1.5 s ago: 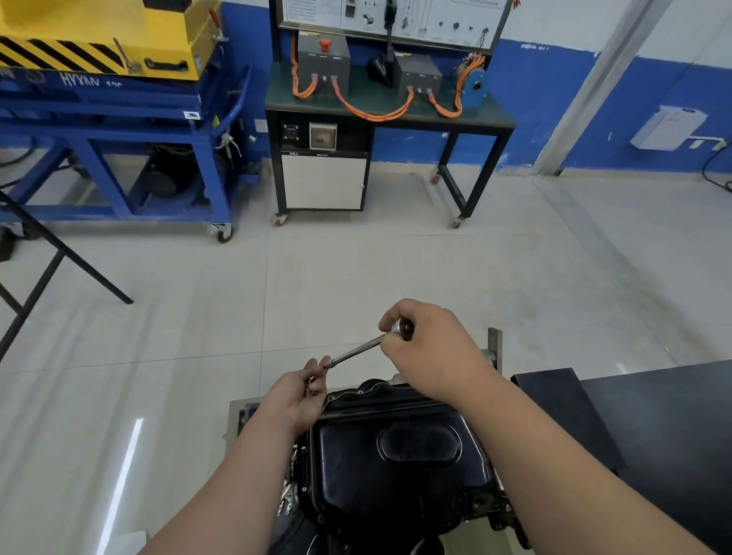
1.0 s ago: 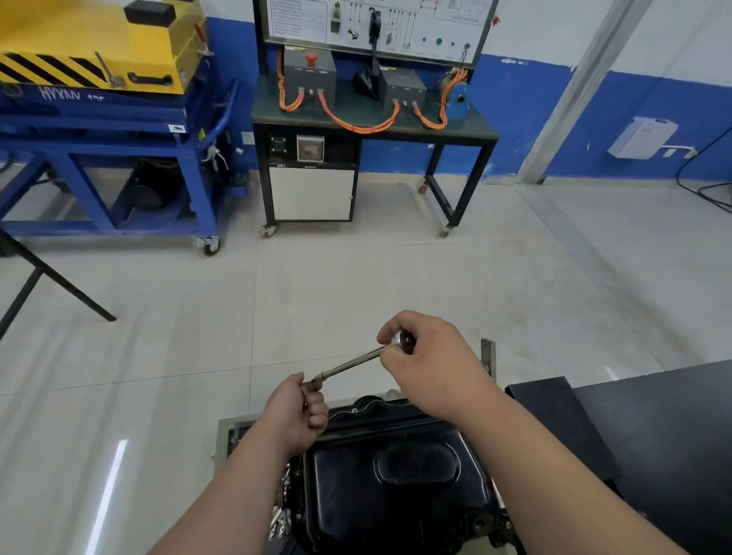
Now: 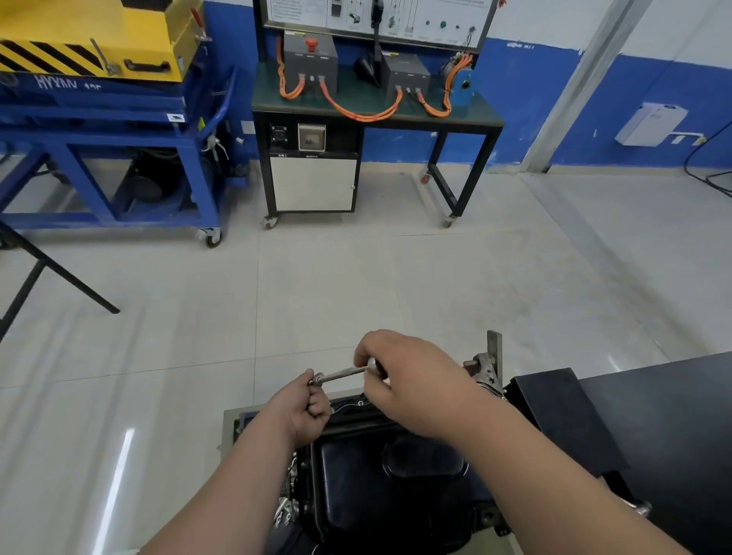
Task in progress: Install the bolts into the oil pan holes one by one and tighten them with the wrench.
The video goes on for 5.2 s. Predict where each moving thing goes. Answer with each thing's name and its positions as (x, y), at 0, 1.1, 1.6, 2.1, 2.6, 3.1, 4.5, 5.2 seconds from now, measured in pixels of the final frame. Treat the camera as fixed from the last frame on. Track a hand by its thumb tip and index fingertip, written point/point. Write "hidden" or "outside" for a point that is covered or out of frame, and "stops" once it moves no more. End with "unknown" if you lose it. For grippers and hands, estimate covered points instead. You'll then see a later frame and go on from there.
red-handled ratchet wrench: (376, 367) (349, 349) (346, 353) (342, 356) (339, 360) (346, 311) (369, 431) (378, 416)
chrome socket extension bar: (341, 373) (339, 382) (335, 395) (335, 386) (335, 375) (336, 383) hidden hidden
left hand: (316, 371)/(315, 382) (336, 392)/(319, 400) (327, 398)/(318, 410) (337, 384)/(328, 388) (341, 379)/(329, 389) (341, 385)/(324, 396) (334, 378)/(326, 389) (331, 373)/(321, 387)
right hand: (364, 366)/(352, 360) (348, 346)/(338, 346) (329, 368)/(314, 357) (326, 367)/(313, 358) (346, 356)/(354, 354) (341, 359)/(336, 357) (327, 374)/(357, 372) (330, 364)/(354, 366)

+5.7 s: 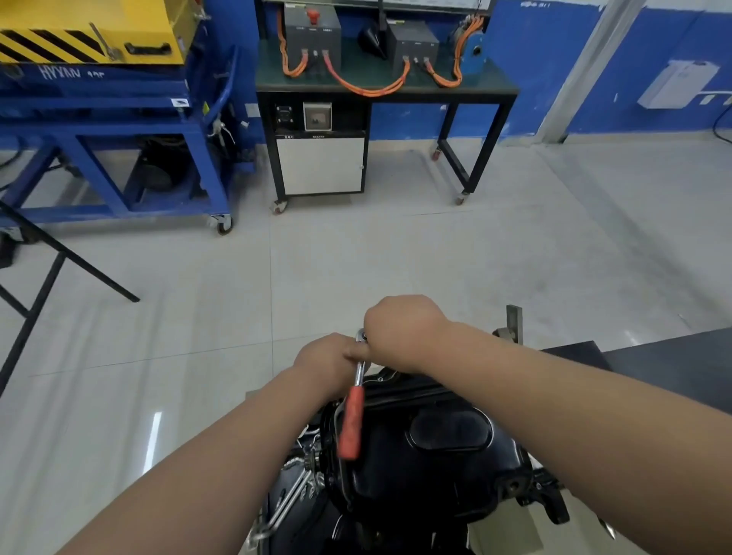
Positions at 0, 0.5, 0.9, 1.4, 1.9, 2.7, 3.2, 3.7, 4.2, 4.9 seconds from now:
red-handled ratchet wrench: (355, 400) (366, 348) (365, 349) (391, 293) (360, 342) (357, 342) (383, 410) (405, 388) (386, 291) (373, 404)
right hand: (348, 344)/(388, 344) (373, 340)/(373, 338) (363, 346)/(376, 344) (376, 334)/(365, 329) (357, 341)/(371, 337) (357, 341)/(368, 334) (346, 351)/(375, 350) (348, 347)/(368, 342) (362, 337)/(355, 329) (346, 347)/(374, 348)

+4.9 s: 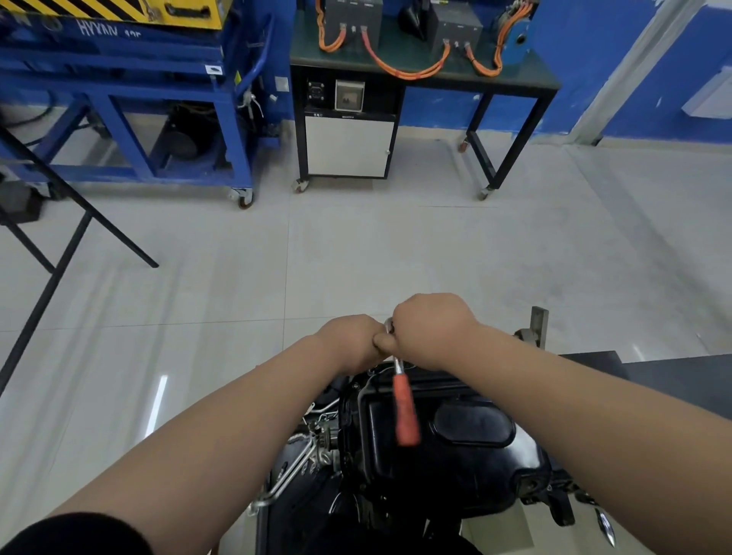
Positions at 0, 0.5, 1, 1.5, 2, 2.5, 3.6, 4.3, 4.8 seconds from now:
red-handled ratchet wrench: (401, 389) (441, 375) (434, 283) (416, 281) (390, 333) (397, 400) (407, 280) (465, 322) (473, 342)
left hand: (376, 342)/(367, 352) (383, 339)/(369, 350) (389, 336)/(372, 347) (392, 338)/(372, 349) (384, 342)/(371, 355) (373, 345)/(367, 358) (385, 345)/(375, 352) (390, 367)/(375, 360) (382, 365)/(369, 376)
right hand: (379, 331)/(407, 335) (386, 328)/(404, 334) (401, 319)/(395, 320) (400, 323)/(392, 316) (387, 335)/(406, 335) (382, 337)/(410, 342) (401, 320)/(392, 315) (384, 344)/(399, 339) (383, 344)/(400, 341)

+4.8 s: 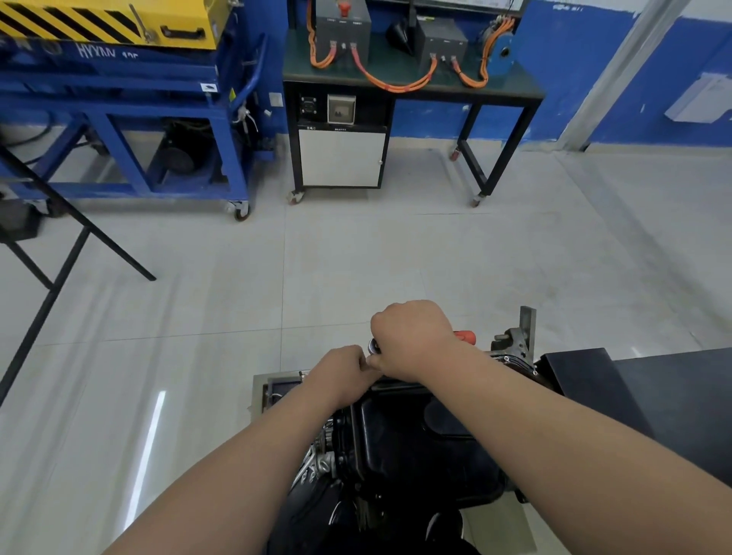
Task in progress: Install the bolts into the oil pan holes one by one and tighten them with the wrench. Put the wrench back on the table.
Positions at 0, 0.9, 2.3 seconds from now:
red-handled ratchet wrench: (457, 338) (562, 341) outside
chrome socket extension bar: hidden (451, 310) outside
left hand: (373, 364)/(361, 376) (407, 321)/(398, 323) outside
right hand: (372, 342)/(388, 340) (532, 290)/(507, 292) outside

